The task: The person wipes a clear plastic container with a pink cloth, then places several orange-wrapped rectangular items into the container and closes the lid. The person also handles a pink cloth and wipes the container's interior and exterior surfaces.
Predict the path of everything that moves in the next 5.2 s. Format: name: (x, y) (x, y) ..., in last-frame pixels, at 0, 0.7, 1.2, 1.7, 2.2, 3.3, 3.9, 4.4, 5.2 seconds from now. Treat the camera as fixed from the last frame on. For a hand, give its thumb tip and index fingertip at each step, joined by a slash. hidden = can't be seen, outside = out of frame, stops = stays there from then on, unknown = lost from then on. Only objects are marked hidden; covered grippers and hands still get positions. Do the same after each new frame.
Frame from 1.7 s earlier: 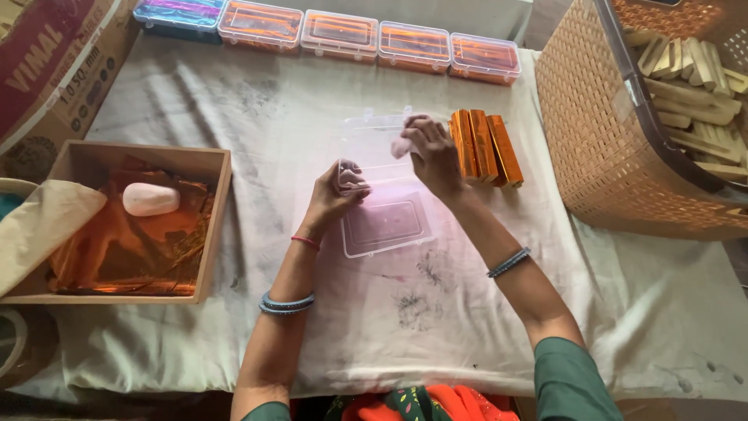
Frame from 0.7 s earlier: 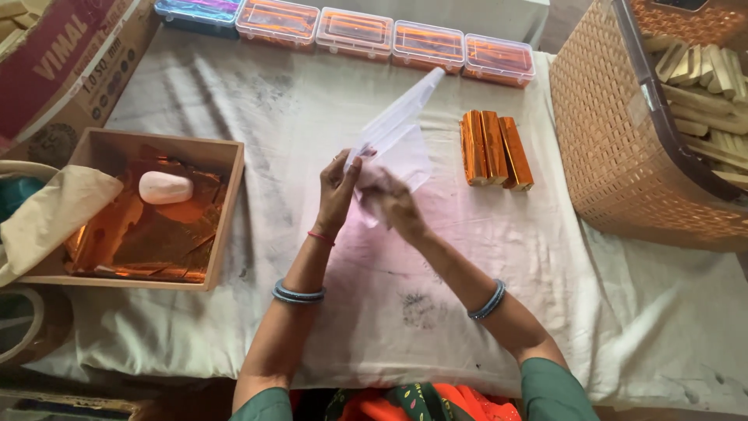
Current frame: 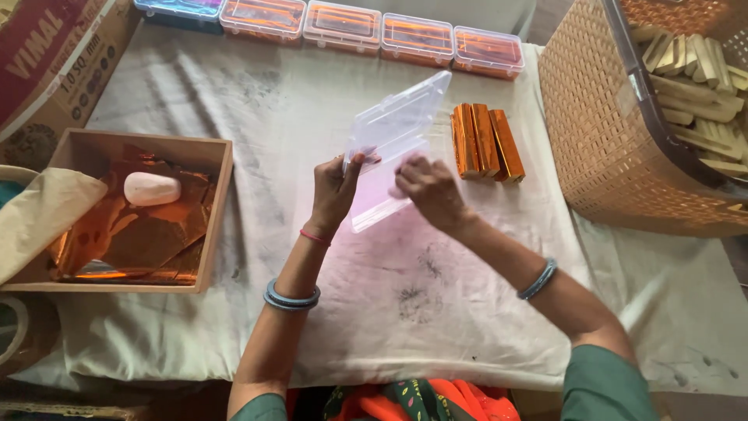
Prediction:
clear plastic hinged container: (395, 152) (401, 162) (380, 148) (379, 150) (383, 158) (407, 171) (425, 181) (358, 144) (345, 139)
pink cloth: (406, 178) (398, 195) (362, 224) (367, 179) (394, 178) (373, 216) (432, 200) (436, 206) (418, 177)
left hand: (360, 154)/(373, 155) (374, 167)/(378, 150) (351, 157)/(363, 154) (346, 155)/(358, 150) (354, 157)/(364, 153) (371, 176)/(382, 156) (394, 190)/(407, 170) (329, 152)/(345, 151) (300, 156)/(322, 150)
right hand: (397, 191)/(398, 183) (411, 194)/(411, 192) (376, 221)/(361, 209) (368, 192)/(358, 173) (404, 187)/(392, 173) (374, 219)/(370, 216) (430, 211)/(427, 204) (433, 208)/(422, 214) (419, 187)/(414, 170)

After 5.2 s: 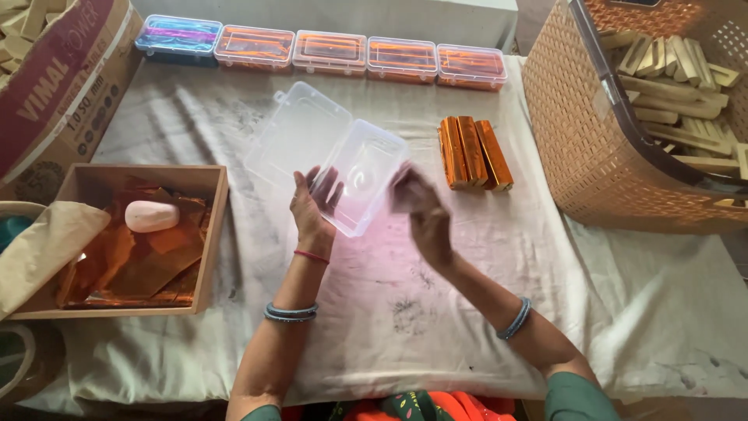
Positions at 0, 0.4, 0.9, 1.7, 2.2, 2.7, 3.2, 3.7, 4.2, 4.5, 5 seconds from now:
clear plastic hinged container: (335, 158) (363, 173) (397, 221) (377, 186) (358, 173) (379, 176) (377, 172) (368, 162) (378, 167) (377, 165) (376, 197)
pink cloth: (406, 189) (436, 173) (417, 203) (442, 181) (438, 188) (457, 160) (391, 191) (386, 196) (404, 164) (448, 155) (444, 140)
left hand: (293, 176)/(315, 170) (327, 173)/(349, 174) (369, 184)/(380, 172) (342, 172)/(353, 173) (326, 171)/(336, 175) (367, 189)/(377, 187) (359, 193)/(364, 177) (349, 189)/(370, 186) (357, 194)/(377, 186) (348, 184)/(360, 177) (357, 241)/(358, 185)
right hand: (408, 199)/(400, 183) (444, 189)/(438, 179) (439, 194)/(417, 184) (439, 192)/(436, 174) (439, 200)/(433, 176) (448, 174)/(460, 153) (392, 217)/(376, 207) (394, 212)/(380, 212) (402, 189)/(388, 181) (446, 166)/(440, 154) (448, 154)/(439, 141)

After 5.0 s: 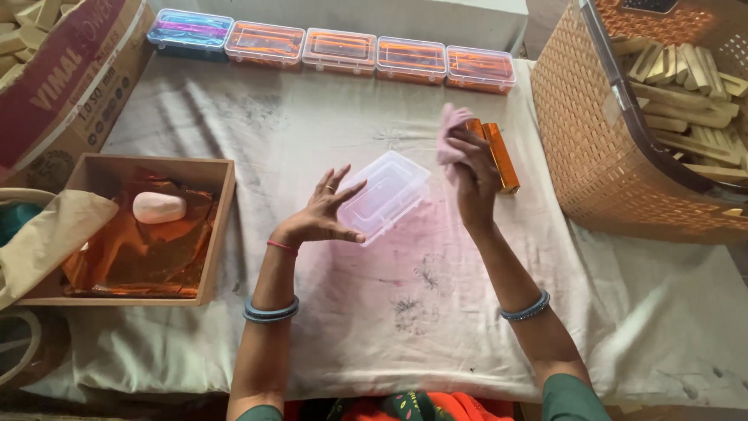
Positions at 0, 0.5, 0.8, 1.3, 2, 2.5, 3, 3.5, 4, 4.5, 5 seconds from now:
pink cloth: (452, 140) (403, 168) (375, 165) (405, 155) (371, 197) (362, 187) (402, 163) (420, 195) (349, 177) (395, 167) (435, 183)
left hand: (362, 240)/(364, 184) (370, 218)/(338, 155) (366, 217)/(336, 156) (366, 242)/(334, 165) (363, 240)/(324, 163) (365, 239)/(327, 164) (362, 239)/(328, 164) (363, 241)/(327, 165) (363, 241)/(330, 165) (362, 242)/(332, 166) (370, 244)/(344, 173)
right hand: (456, 155)/(447, 141) (393, 190)/(388, 175) (371, 186)/(362, 177) (396, 174)/(392, 157) (379, 220)/(364, 213) (369, 201)/(357, 198) (400, 175)/(391, 168) (417, 216)/(410, 200) (350, 198)/(342, 187) (392, 186)/(383, 175) (430, 189)/(431, 176)

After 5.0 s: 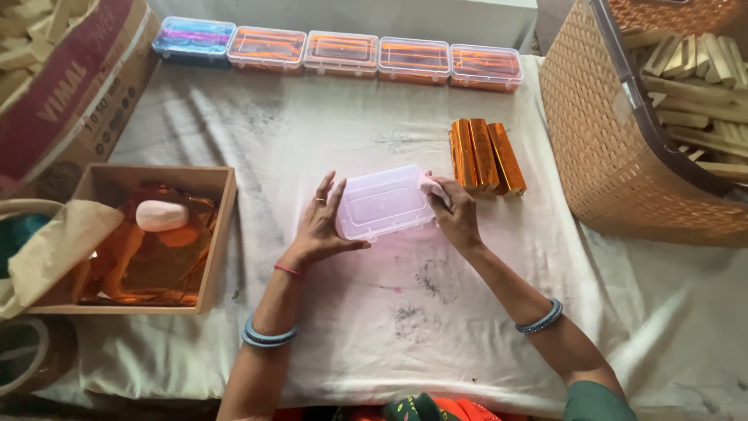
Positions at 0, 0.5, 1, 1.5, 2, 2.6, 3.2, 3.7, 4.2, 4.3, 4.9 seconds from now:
clear plastic hinged container: (385, 203) (380, 203) (365, 194) (384, 211) (383, 209) (384, 209) (384, 210) (386, 207) (389, 209) (388, 209) (385, 204)
pink cloth: (431, 187) (436, 181) (419, 199) (404, 166) (347, 174) (364, 193) (420, 176) (351, 195) (355, 168) (353, 182) (503, 200)
left hand: (366, 249)/(340, 177) (353, 195)/(341, 177) (312, 154)/(331, 146) (342, 165)/(363, 157) (325, 162)/(358, 162) (325, 162)/(360, 164) (334, 166)/(365, 169) (327, 165)/(359, 158) (329, 167)/(361, 171) (327, 167)/(362, 168) (320, 163)/(352, 158)
right hand: (427, 193)/(428, 179) (428, 184)/(421, 178) (413, 201)/(412, 197) (405, 181)/(401, 162) (355, 193)/(336, 178) (375, 210)/(359, 209) (414, 191)/(415, 186) (359, 214)/(342, 203) (364, 185)/(344, 177) (362, 199)/(342, 195) (507, 212)/(497, 201)

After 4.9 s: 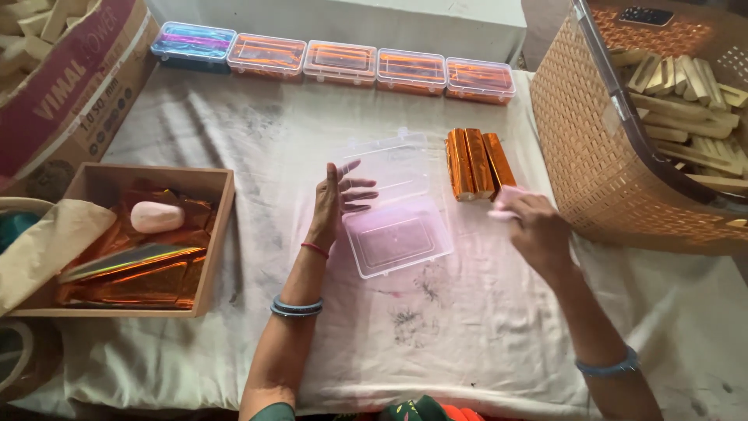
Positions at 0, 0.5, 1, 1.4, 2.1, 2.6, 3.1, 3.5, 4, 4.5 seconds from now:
clear plastic hinged container: (390, 207) (396, 203) (398, 161) (394, 161) stops
pink cloth: (510, 203) (556, 229) stops
left hand: (329, 165)/(358, 161) (338, 162)/(357, 155) (347, 157)/(343, 139) (354, 167)/(356, 157) (360, 173)/(357, 157) stops
right hand: (511, 217)/(500, 206) (441, 230)/(447, 211) (436, 193)/(438, 184) (432, 189)/(437, 182) (526, 154)/(526, 155) (499, 168)/(512, 160) (499, 172)/(510, 161) (512, 170)/(524, 162) (504, 173)/(520, 161) (505, 170)/(523, 156)

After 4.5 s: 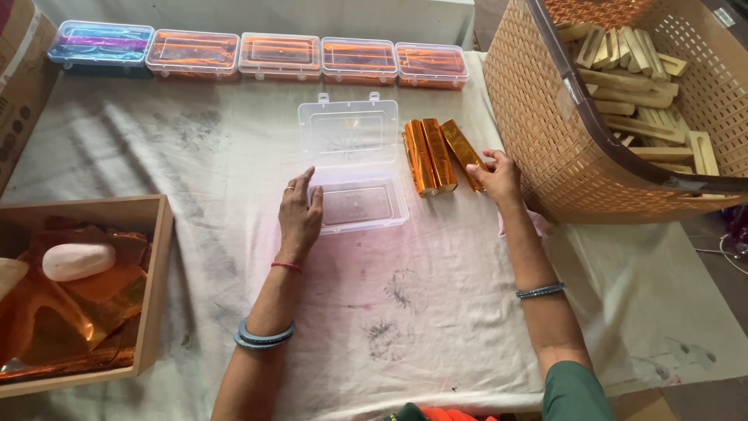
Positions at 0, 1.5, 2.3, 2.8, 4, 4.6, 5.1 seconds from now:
orange foil-wrapped bar bundle: (465, 153) (361, 199) (353, 184) stops
orange foil-wrapped bar bundle: (439, 154) (439, 154) (439, 154) (439, 154) (442, 154) (463, 151) (456, 152)
left hand: (319, 188)/(311, 169) (300, 176)/(312, 168) (321, 197)/(325, 174) (322, 194)/(324, 175) (331, 190)/(323, 172) stops
right hand: (469, 167)/(486, 151) (382, 203)/(373, 184) (378, 193)/(366, 166) (388, 183)/(385, 168) (442, 168)/(455, 147) (469, 168)/(479, 154) (457, 169)/(475, 143)

